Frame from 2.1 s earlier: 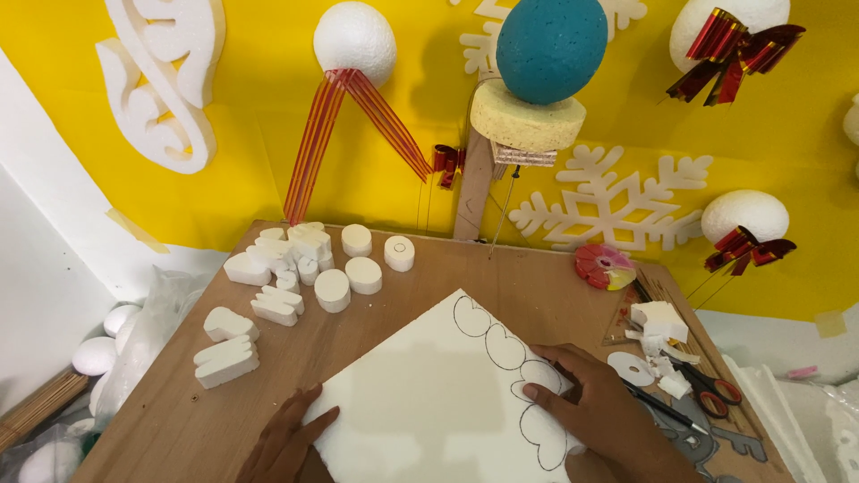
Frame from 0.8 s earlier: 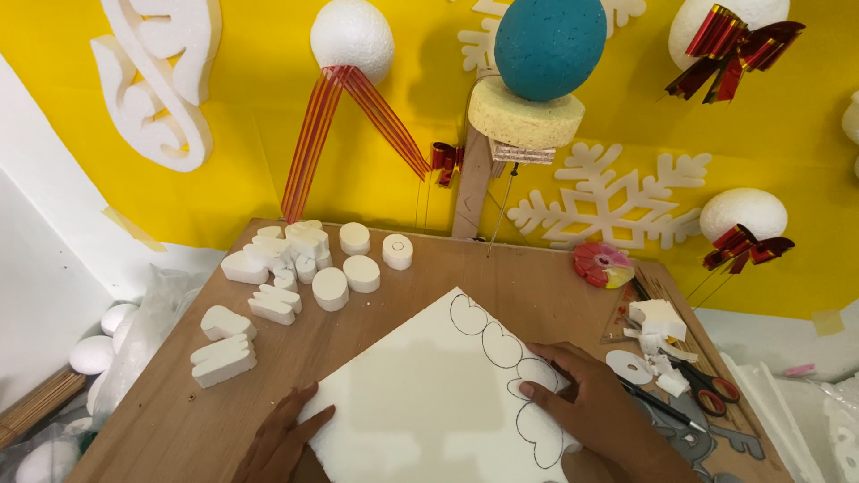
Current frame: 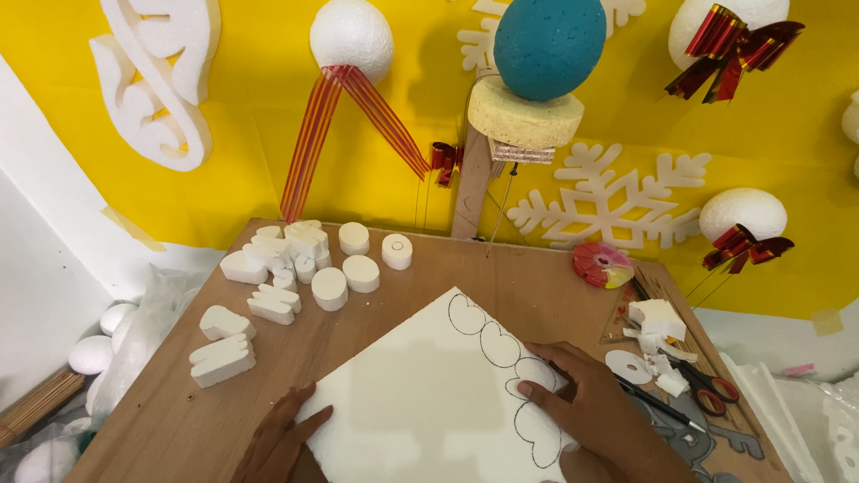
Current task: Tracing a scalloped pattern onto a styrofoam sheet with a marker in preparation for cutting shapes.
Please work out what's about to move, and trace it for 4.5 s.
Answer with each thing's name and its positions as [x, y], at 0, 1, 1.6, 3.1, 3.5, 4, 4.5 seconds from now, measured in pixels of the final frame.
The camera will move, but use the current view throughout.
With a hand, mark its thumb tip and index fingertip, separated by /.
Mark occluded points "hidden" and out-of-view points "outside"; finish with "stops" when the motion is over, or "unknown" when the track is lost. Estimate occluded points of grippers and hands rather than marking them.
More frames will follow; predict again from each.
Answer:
left hand: [331, 472]/[327, 411] [321, 414]/[310, 383] [321, 413]/[308, 382] stops

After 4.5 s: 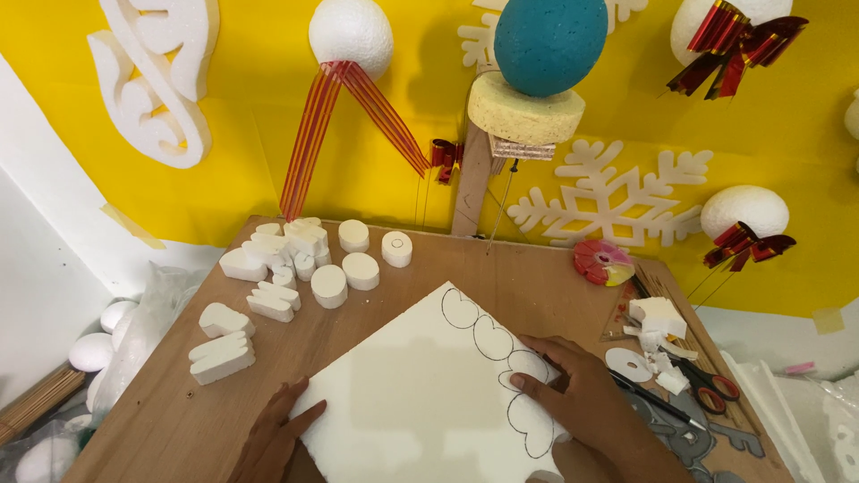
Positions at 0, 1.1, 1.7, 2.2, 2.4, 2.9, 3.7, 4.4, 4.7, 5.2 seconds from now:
white styrofoam sheet with drawn hearts: [431, 401] [429, 402] [414, 410] [416, 403] [418, 404] [419, 404] [417, 405] [422, 400] stops
small white styrofoam offcut: hidden [475, 304] [475, 304] [479, 312] [502, 299] [617, 332] stops
left hand: [320, 406]/[304, 378] [316, 406]/[303, 379] [334, 471]/[299, 393] [305, 442]/[294, 388] [312, 445]/[298, 390] [320, 452]/[301, 390] [343, 468]/[328, 419] [314, 454]/[332, 422] [338, 464]/[326, 412] [332, 452]/[332, 413]
right hand: [514, 377]/[517, 339] [513, 381]/[514, 342] [520, 385]/[521, 376] [471, 321]/[475, 305] [504, 298]/[499, 296] [608, 304]/[617, 293] [505, 390]/[505, 358] [514, 385]/[515, 348] [511, 381]/[517, 345] [512, 378]/[518, 345]

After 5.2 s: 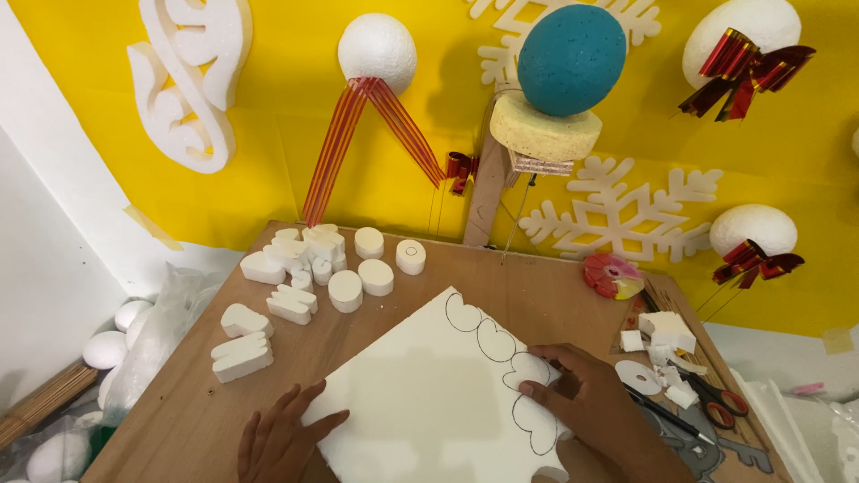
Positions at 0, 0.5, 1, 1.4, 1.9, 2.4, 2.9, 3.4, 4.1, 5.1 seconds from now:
left hand: [346, 452]/[347, 414] [312, 441]/[348, 416] [326, 457]/[351, 425] outside/[351, 425] outside/[350, 428] outside/[354, 426] outside/[354, 424] outside/[353, 430] outside/[353, 438] outside/[356, 437]

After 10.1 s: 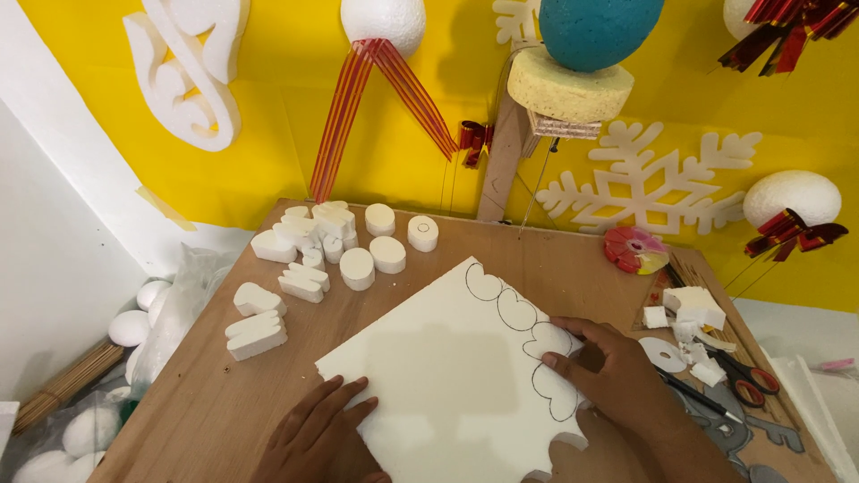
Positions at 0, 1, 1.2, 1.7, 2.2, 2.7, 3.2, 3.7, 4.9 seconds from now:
left hand: [391, 475]/[374, 403] [391, 477]/[374, 405] [391, 476]/[373, 406] [391, 475]/[374, 406] [389, 476]/[374, 406] [388, 475]/[374, 408] [386, 473]/[375, 407] [369, 455]/[373, 408] [374, 457]/[372, 414]

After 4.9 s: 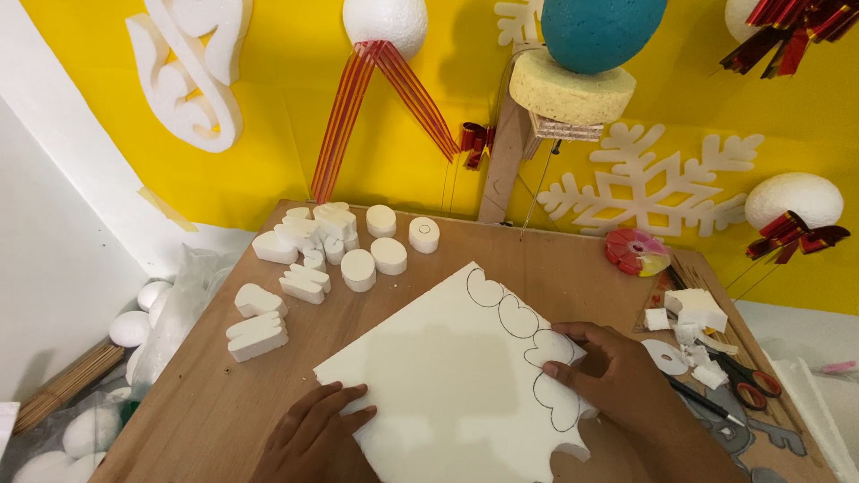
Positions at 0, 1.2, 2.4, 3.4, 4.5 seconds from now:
left hand: [374, 459]/[373, 416] [373, 468]/[371, 417] [364, 447]/[371, 420] [370, 453]/[371, 420] [359, 443]/[371, 423]

